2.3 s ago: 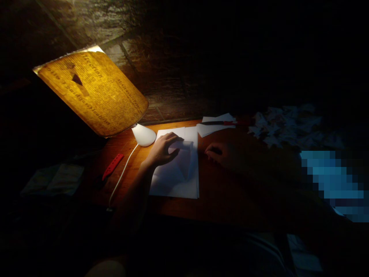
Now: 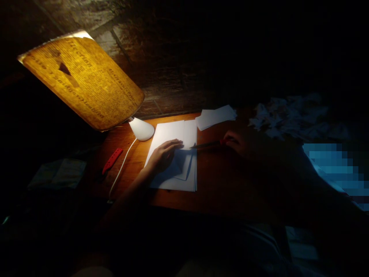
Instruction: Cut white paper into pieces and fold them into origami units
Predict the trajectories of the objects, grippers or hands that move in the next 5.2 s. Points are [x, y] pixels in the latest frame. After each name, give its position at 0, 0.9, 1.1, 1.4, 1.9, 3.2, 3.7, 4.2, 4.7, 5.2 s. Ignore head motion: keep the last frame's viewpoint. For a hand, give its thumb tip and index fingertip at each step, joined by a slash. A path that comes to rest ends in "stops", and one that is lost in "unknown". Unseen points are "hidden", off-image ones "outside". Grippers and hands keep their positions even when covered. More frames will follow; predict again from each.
red-handled knife: [214, 145] [207, 145] [206, 146] [205, 146] [203, 146] [201, 144] [202, 147] [200, 147] [204, 142] [209, 135]
left hand: [173, 150]/[184, 147] [176, 150]/[186, 148] [180, 155]/[189, 146] [184, 162]/[192, 145] [185, 162]/[192, 145] [184, 162]/[192, 146] [183, 169]/[191, 150] [183, 173]/[189, 151] [182, 172]/[188, 151] [187, 157]/[183, 151]
right hand: [225, 142]/[224, 143] [218, 144]/[216, 146] [215, 145]/[214, 146] [215, 145]/[212, 146] [210, 146]/[208, 147] [206, 145]/[205, 144] [206, 148]/[205, 149] [203, 148]/[202, 149] [214, 142]/[211, 142] [220, 136]/[217, 135]

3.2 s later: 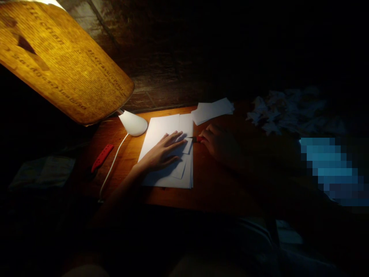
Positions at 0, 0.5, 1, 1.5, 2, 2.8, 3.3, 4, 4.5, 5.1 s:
red-handled knife: [197, 139] [199, 143] [197, 142] [200, 137] [206, 130] [209, 148] [203, 146] [197, 147] [197, 145] [191, 143]
left hand: [179, 158]/[187, 142] [178, 165]/[186, 146] [178, 169]/[184, 147] [177, 169]/[183, 147] [182, 153]/[178, 147] [172, 140]/[172, 141] [180, 164]/[185, 150] [176, 170]/[179, 151] stops
right hand: [202, 140]/[201, 140] [202, 143]/[201, 144] [199, 143]/[198, 144] [210, 137]/[208, 137] [216, 131]/[213, 130] [221, 147]/[216, 146] [211, 147]/[208, 148] [202, 148]/[200, 150] [205, 148]/[204, 150] [196, 146]/[195, 147]

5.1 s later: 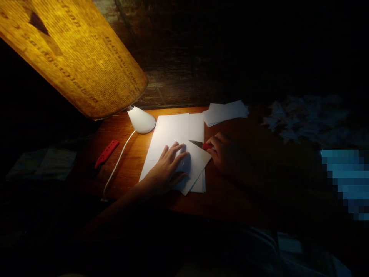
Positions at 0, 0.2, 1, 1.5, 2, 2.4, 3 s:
red-handled knife: [202, 145] [201, 145] [201, 137] [211, 130] [229, 121] [229, 120] [262, 91]
white paper strip: hidden hidden hidden [204, 156] [202, 150] [197, 148] [222, 111]
left hand: [184, 172]/[189, 154] [184, 172]/[189, 154] [185, 173]/[190, 154] [186, 167]/[189, 151] [190, 161]/[189, 150] [194, 152]/[189, 147] [224, 120]/[220, 100]
right hand: [208, 149]/[206, 149] [206, 149]/[205, 150] [208, 144]/[207, 143] [223, 139]/[222, 140] [239, 130]/[237, 129] [239, 129]/[238, 127] [273, 107]/[270, 109]

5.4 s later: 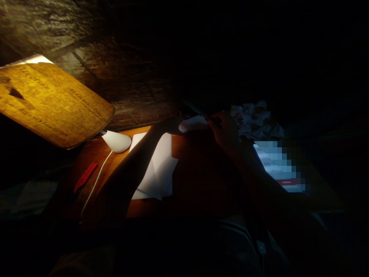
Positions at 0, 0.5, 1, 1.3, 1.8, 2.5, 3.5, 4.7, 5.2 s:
red-handled knife: [202, 113] [202, 113] [205, 113] [204, 113] [204, 116] [193, 124] [184, 125] [187, 127] [187, 127]
creased white paper sheet: [158, 175] [158, 175] [158, 175] [158, 175] [158, 175] [158, 175] [158, 175] [158, 152] [160, 152]
bunch of white paper strips: hidden [196, 123] [201, 123] [199, 124] [193, 124] [183, 128] stops
right hand: [210, 121]/[209, 122] [210, 120]/[209, 121] [211, 118]/[211, 120] [211, 119]/[212, 121] [212, 122]/[210, 121] [201, 125]/[197, 125] [182, 133]/[180, 135] [165, 145]/[172, 144] [164, 141]/[172, 144]

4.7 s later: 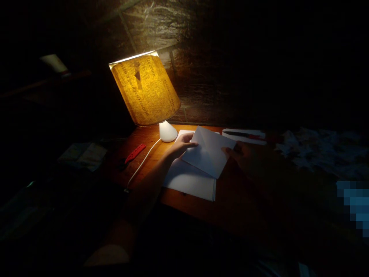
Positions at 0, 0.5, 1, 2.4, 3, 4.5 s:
creased white paper sheet: [209, 152] [209, 152] [205, 148] [207, 147] [210, 149] [208, 144]
left hand: [199, 146]/[200, 140] [198, 146]/[200, 140] [201, 143]/[199, 139] [202, 145]/[199, 140] [199, 147]/[204, 147] [200, 143]/[197, 136]
right hand: [222, 147]/[226, 148] [219, 143]/[225, 148] [213, 142]/[217, 145] [220, 140]/[219, 142] [224, 138]/[223, 137] [216, 142]/[221, 135]

